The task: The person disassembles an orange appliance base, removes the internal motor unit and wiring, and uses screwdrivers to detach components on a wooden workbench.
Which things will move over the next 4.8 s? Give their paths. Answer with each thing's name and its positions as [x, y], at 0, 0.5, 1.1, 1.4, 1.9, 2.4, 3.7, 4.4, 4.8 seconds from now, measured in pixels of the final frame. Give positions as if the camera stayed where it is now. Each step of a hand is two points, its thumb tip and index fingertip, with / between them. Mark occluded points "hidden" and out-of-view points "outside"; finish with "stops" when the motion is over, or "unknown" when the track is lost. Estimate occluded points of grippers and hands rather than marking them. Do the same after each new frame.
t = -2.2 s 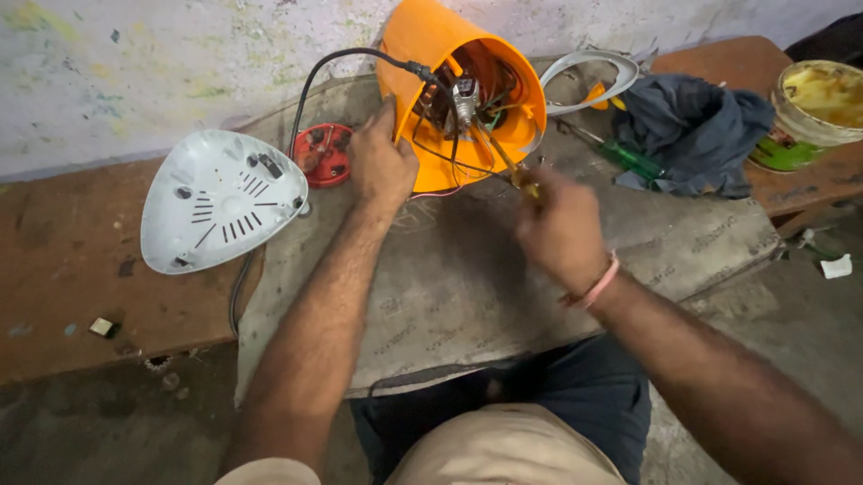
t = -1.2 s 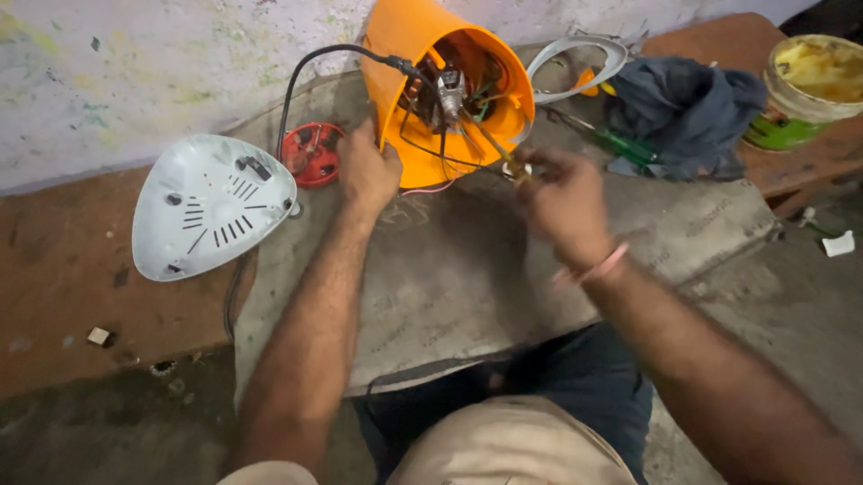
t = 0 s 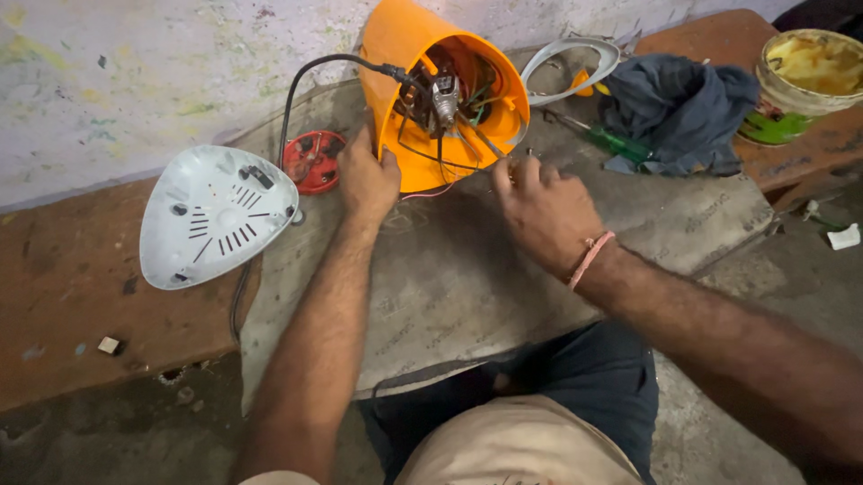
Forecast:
yellow screwdriver: [496, 152] [496, 157] [492, 156] [498, 157] [499, 167] [494, 158] [571, 115] hidden hidden
left hand: [387, 147]/[372, 108] [385, 151]/[379, 123] [383, 155]/[377, 123] [385, 154]/[379, 137] [385, 153]/[373, 126] [385, 152]/[372, 118] [392, 149]/[373, 113] [397, 146]/[373, 121] [479, 183]/[470, 149]
right hand: [517, 205]/[507, 166] [508, 218]/[501, 172] [512, 202]/[501, 177] [516, 192]/[508, 179] [508, 196]/[519, 185] [516, 207]/[510, 175] [582, 150]/[583, 122] [532, 30]/[517, 41] [535, 37]/[498, 57]

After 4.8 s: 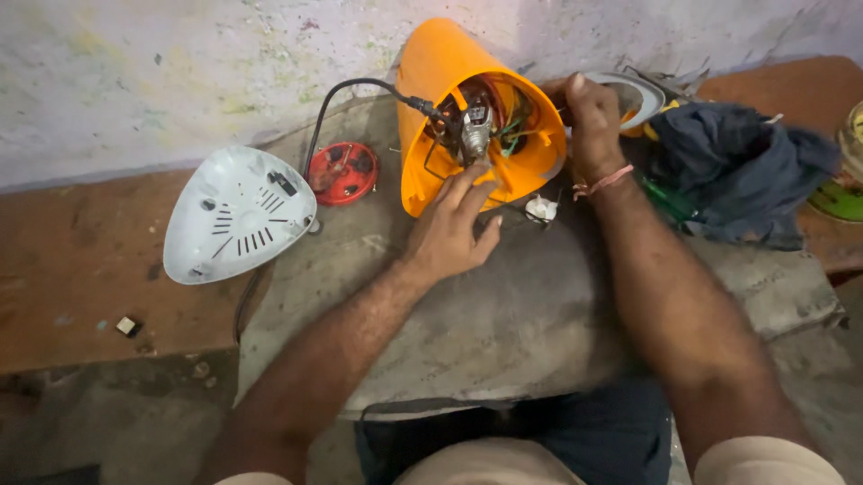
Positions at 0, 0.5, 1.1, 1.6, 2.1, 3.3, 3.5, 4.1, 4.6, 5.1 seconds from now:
left hand: [498, 222]/[493, 187] [517, 227]/[504, 176] [537, 209]/[521, 162] [536, 200]/[517, 155] [523, 198]/[520, 162] [522, 180]/[522, 143] [519, 192]/[518, 156] [524, 194]/[525, 166] [526, 205]/[529, 159] [526, 203]/[521, 150]
right hand: [576, 78]/[537, 93] [574, 87]/[531, 97] [573, 87]/[534, 98] [568, 90]/[534, 101] [569, 92]/[535, 101] [569, 92]/[534, 103] [570, 94]/[536, 104] [565, 93]/[535, 103] stops

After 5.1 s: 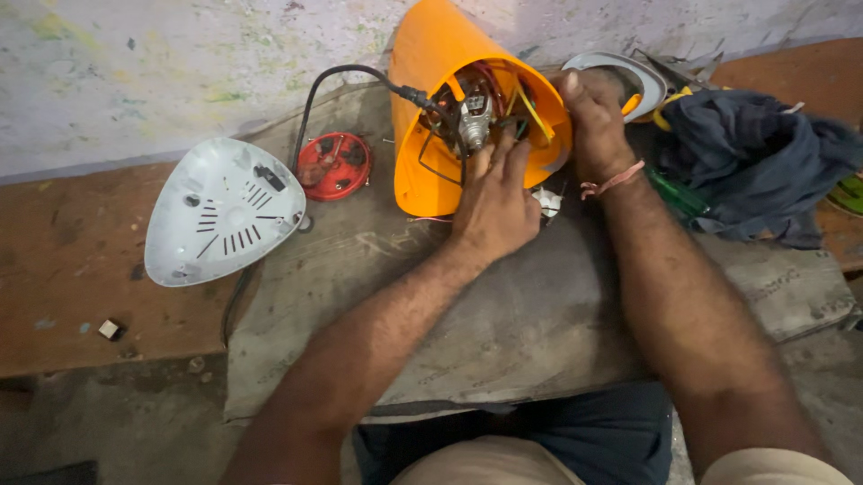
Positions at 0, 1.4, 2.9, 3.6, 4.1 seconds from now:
left hand: [528, 197]/[522, 139] [533, 190]/[519, 136] [539, 195]/[537, 137] [538, 213]/[529, 170] [549, 211]/[543, 153]

